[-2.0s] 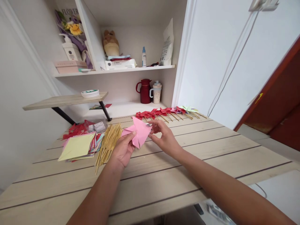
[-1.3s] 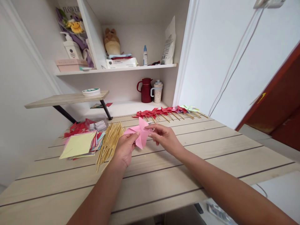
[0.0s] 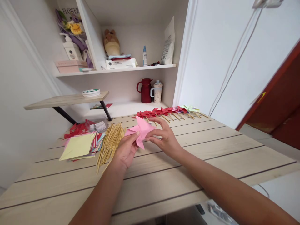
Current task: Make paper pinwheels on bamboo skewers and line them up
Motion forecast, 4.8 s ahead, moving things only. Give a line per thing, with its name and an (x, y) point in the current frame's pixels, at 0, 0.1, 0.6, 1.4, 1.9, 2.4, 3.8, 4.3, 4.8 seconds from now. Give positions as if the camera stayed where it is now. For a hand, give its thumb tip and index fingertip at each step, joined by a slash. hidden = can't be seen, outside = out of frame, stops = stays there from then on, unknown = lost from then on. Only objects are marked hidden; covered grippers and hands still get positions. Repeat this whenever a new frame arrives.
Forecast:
pink paper pinwheel: (141, 131) (141, 131) (142, 131) (143, 131) (143, 131) (143, 131) (143, 131) (146, 134) (149, 134)
left hand: (141, 133)/(141, 130) (142, 133)/(141, 130) (144, 133)/(143, 132) (145, 133)/(143, 131) (146, 133)/(144, 131) (146, 133)/(145, 132) (144, 133)/(143, 135) (144, 136)/(146, 137) (147, 135)/(148, 134)
right hand: (146, 138)/(147, 139) (146, 137)/(147, 139) (147, 135)/(150, 137) (147, 134)/(151, 137) (149, 134)/(153, 138) (148, 134)/(154, 138) (149, 132)/(151, 126) (147, 136)/(145, 129) (149, 134)/(150, 136)

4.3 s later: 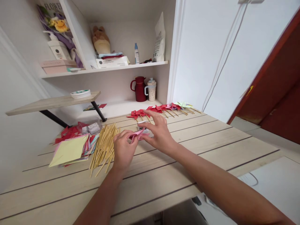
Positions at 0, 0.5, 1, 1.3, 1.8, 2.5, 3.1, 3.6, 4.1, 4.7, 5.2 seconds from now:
pink paper pinwheel: (139, 133) (142, 134) (143, 126) (140, 126) (141, 130) (130, 132) (129, 132) (120, 127) (129, 125) stops
left hand: (137, 135)/(139, 137) (140, 134)/(141, 133) (141, 133)/(136, 126) (142, 132)/(140, 129) (141, 132)/(139, 132) (132, 130)/(130, 130) (129, 130)/(131, 130) (121, 125)/(120, 123) (131, 123)/(131, 124) (134, 125)/(135, 127) (132, 126)/(133, 129)
right hand: (140, 135)/(138, 128) (142, 134)/(143, 136) (144, 127)/(146, 129) (140, 130)/(145, 132) (141, 131)/(145, 133) (148, 122)/(147, 121) (141, 137)/(133, 133) (135, 121)/(125, 111) (139, 132)/(134, 130) (137, 130)/(137, 131) (136, 129)/(137, 128)

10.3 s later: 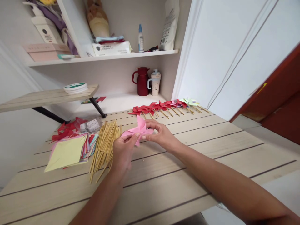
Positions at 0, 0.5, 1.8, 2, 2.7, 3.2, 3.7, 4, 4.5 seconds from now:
pink paper pinwheel: (139, 130) (141, 131) (142, 129) (142, 128) (141, 130) (135, 128) (125, 126) (128, 129) (131, 129)
left hand: (141, 132)/(139, 133) (141, 134)/(141, 135) (144, 133)/(142, 133) (143, 133)/(140, 133) (141, 133)/(140, 134) (135, 131)/(132, 131) (126, 128)/(121, 128) (130, 130)/(127, 130) (132, 131)/(129, 131)
right hand: (141, 138)/(140, 130) (142, 134)/(145, 135) (143, 132)/(145, 133) (143, 132)/(145, 134) (142, 133)/(145, 135) (154, 118)/(152, 121) (157, 118)/(157, 119) (151, 125)/(148, 126) (152, 131)/(147, 128)

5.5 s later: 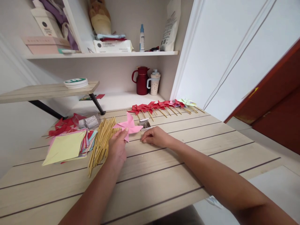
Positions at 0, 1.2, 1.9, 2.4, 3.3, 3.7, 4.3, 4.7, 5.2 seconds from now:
left hand: (131, 128)/(127, 129) (132, 128)/(127, 128) (129, 132)/(126, 132) (129, 134)/(126, 133) (130, 134)/(127, 134) (130, 134)/(127, 134) (131, 134)/(127, 134) (130, 133)/(127, 134) (131, 132)/(131, 134)
right hand: (143, 141)/(141, 143) (149, 148)/(148, 149) (145, 143)/(145, 144) (147, 148)/(145, 149) (146, 153)/(144, 154) (146, 154)/(143, 151) (146, 153)/(146, 154) (149, 145)/(149, 146) (142, 137)/(144, 137)

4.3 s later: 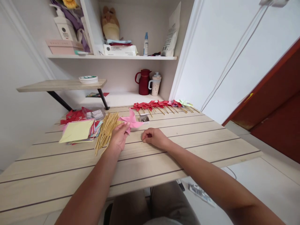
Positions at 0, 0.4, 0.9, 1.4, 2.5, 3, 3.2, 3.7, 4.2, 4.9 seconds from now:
pink paper pinwheel: (131, 122) (131, 122) (133, 119) (132, 116) (137, 115) stops
left hand: (132, 123)/(128, 124) (131, 123)/(129, 124) (132, 121)/(131, 124) (132, 119)/(131, 121) (136, 121)/(135, 122) stops
right hand: (144, 141)/(144, 142) (146, 133)/(147, 134) (141, 125)/(142, 125) (136, 123)/(137, 123) (138, 122)/(139, 124) (139, 122)/(140, 124) (139, 122)/(140, 123) (139, 121)/(140, 123) (138, 121)/(140, 123) (138, 120)/(144, 119)

